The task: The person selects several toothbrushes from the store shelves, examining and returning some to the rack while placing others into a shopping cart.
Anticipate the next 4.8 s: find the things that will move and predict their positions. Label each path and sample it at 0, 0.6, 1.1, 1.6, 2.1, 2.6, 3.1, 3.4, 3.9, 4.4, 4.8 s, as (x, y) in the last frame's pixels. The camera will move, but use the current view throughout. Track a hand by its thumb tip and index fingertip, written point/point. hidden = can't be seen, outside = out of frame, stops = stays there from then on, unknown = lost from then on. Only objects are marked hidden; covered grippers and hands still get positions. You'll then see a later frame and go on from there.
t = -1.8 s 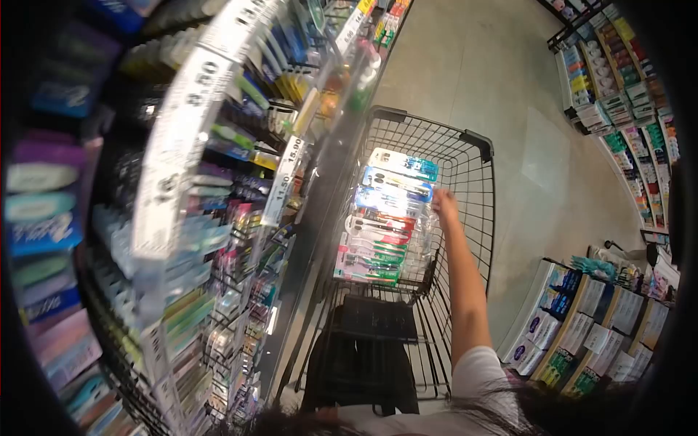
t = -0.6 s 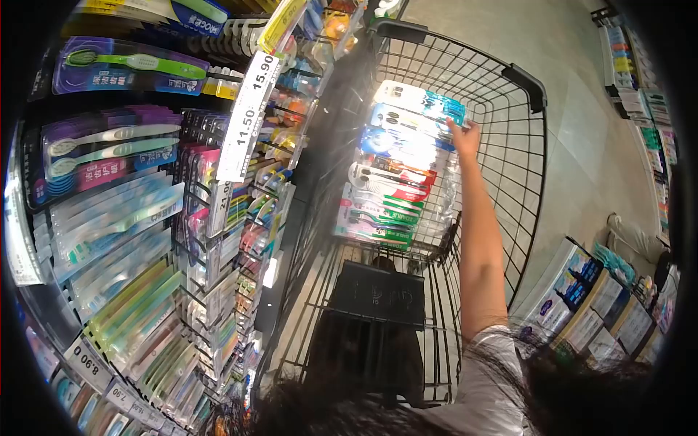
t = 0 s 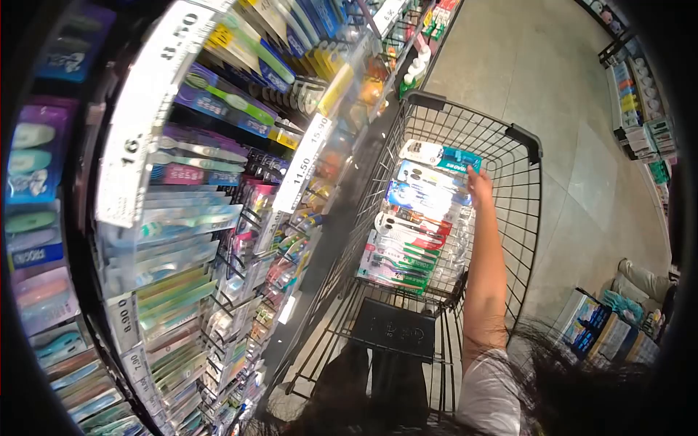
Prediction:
black wire shopping cart: (428, 245) (425, 283) (423, 298) (426, 297) (434, 290) (434, 273) (435, 283) (431, 287) (431, 292) (425, 302) (412, 314)
teal and white toothbrush twin pack: (441, 157) (388, 418) outside outside outside outside outside hidden outside outside outside
left hand: (331, 425)/(324, 421) outside outside outside outside/(319, 429) (330, 427)/(325, 415) outside/(319, 429) outside outside outside outside
right hand: (467, 168)/(469, 173) (422, 393)/(432, 372) outside outside outside outside outside outside outside outside outside

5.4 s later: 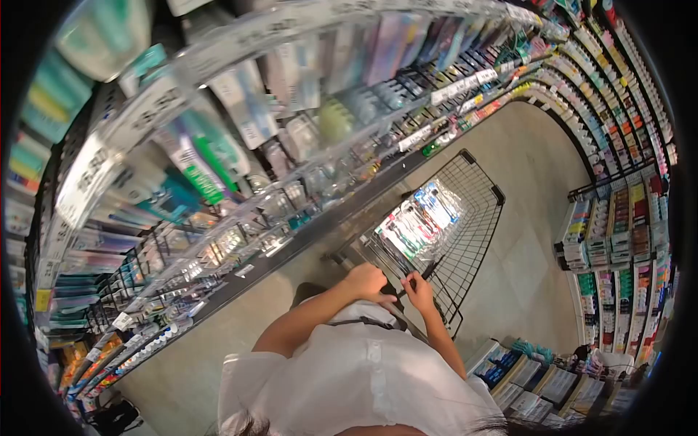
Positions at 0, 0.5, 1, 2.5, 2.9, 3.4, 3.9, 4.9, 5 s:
black wire shopping cart: (428, 240) (473, 215) (485, 189) (474, 202) (492, 181) (512, 161) (513, 147) (506, 147) (505, 149)
left hand: (391, 303)/(373, 287) (433, 257)/(423, 255) (443, 229)/(431, 227) (442, 221)/(436, 220) (452, 208)/(445, 207) (494, 152)/(490, 151) (489, 129)/(487, 129) (479, 129)/(476, 126) (479, 130)/(476, 127)
right hand: (403, 281)/(411, 283) (448, 247)/(454, 253) (457, 223)/(465, 225) (452, 224)/(454, 229) (479, 204)/(479, 210) (495, 179)/(493, 188) (500, 160)/(503, 172) (498, 159)/(500, 163) (497, 162)/(500, 166)

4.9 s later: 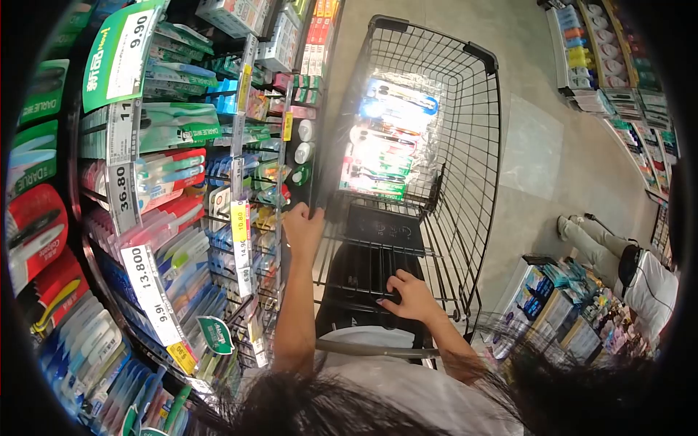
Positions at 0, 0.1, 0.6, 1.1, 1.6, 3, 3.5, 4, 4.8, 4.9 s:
black wire shopping cart: (406, 174) (406, 173) (406, 165) (407, 148) (403, 133) (423, 183) (398, 203) (390, 221) (382, 240) (378, 239)
blue twin pack of black-bristled toothbrushes: (401, 96) (401, 96) (401, 96) (401, 96) (399, 100) (371, 146) (377, 129) (313, 139) (222, 203) (232, 208)
left hand: (316, 209)/(302, 222) (317, 213)/(304, 224) (316, 211)/(303, 221) (318, 212)/(314, 220) (317, 205)/(315, 208) (347, 285)/(340, 283) (356, 305)/(347, 296) (357, 312)/(346, 303) (348, 316)/(338, 306) (347, 313)/(338, 303)
right hand: (383, 302)/(396, 292) (386, 302)/(398, 294) (394, 295)/(401, 282) (433, 108)/(437, 110) (425, 95)/(430, 100) (405, 265)/(394, 231) (365, 310)/(354, 270) (290, 360)/(265, 333) (239, 413)/(214, 395) (243, 414)/(207, 392)

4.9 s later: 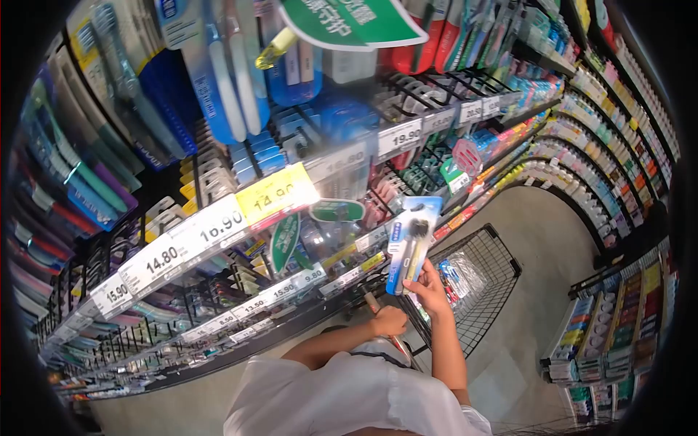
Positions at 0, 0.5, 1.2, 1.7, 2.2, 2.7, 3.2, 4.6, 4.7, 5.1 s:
blue twin pack of black-bristled toothbrushes: (412, 246) (376, 218) (342, 201) (337, 213) (330, 219) (330, 228) hidden hidden hidden hidden
left hand: (402, 329)/(397, 325) (401, 330)/(399, 324) (400, 336)/(394, 331) (397, 338)/(393, 332) (396, 334)/(392, 329) (397, 334)/(392, 329) (397, 335)/(393, 330) (401, 291)/(396, 281) (400, 292)/(396, 280) (395, 297)/(391, 282)
right hand: (405, 282)/(408, 259) (384, 251)/(386, 237) (349, 226)/(349, 206) (349, 235)/(349, 212) (340, 227)/(340, 202) (351, 211)/(351, 201) (348, 222)/(349, 216) (454, 313)/(453, 315) (457, 306)/(458, 310) (455, 298)/(455, 304)

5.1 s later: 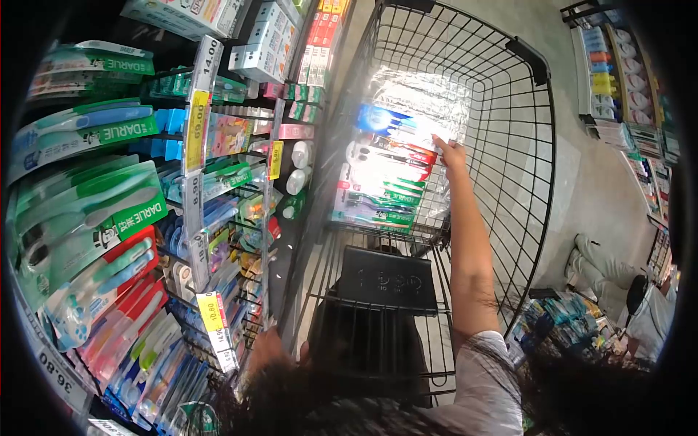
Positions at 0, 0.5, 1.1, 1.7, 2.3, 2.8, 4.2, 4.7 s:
black wire shopping cart: (423, 185) (430, 237) outside outside outside outside (349, 431) (350, 429)
blue and white twin pack of pale toothbrushes: (400, 126) (459, 161) outside hidden hidden hidden hidden hidden
left hand: (301, 347)/(271, 327) (305, 350)/(278, 337) (318, 432)/(311, 424) (320, 426)/(311, 420) (320, 432)/(313, 426) (319, 424)/(311, 417) (316, 424)/(309, 415) (316, 422)/(310, 410)
right hand: (433, 140)/(441, 143) (464, 209)/(463, 187) outside unknown

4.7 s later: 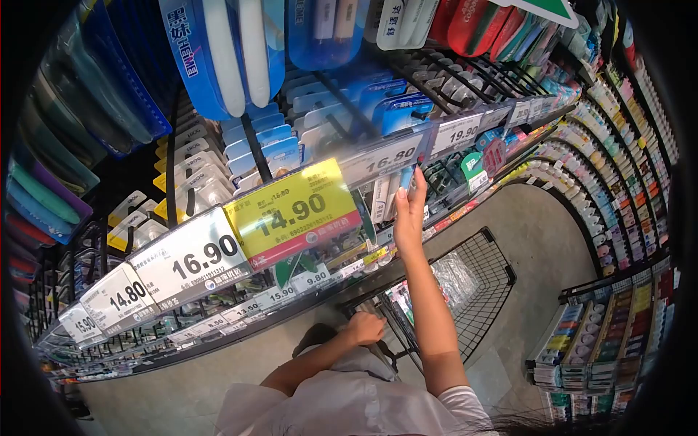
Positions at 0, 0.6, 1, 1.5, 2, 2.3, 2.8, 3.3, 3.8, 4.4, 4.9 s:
black wire shopping cart: (447, 300) (449, 298) (448, 299) (448, 298) (451, 298) (462, 300) (447, 303) (450, 299) (464, 288) (457, 295) (450, 295)
red pack with orange toothbrush: hidden hidden hidden hidden hidden (439, 286) (439, 286) (443, 284) (484, 294) (465, 212) (439, 186)
left hand: (381, 330)/(378, 324) (381, 330)/(378, 324) (381, 330)/(379, 324) (382, 330)/(378, 324) (383, 331)/(377, 328) (381, 334)/(378, 332) (370, 346)/(369, 342) (381, 339)/(382, 334) (381, 334)/(375, 329) (380, 331)/(376, 323) (380, 328)/(376, 323)
right hand: (398, 190)/(415, 165) (398, 190)/(408, 169) (380, 187)/(414, 159) (367, 198)/(420, 164) (434, 323)/(447, 317) (421, 341)/(425, 345) (437, 311)/(438, 316) (448, 297)/(447, 301) (468, 309)/(475, 303) (445, 251)/(452, 240) (426, 210)/(435, 192)

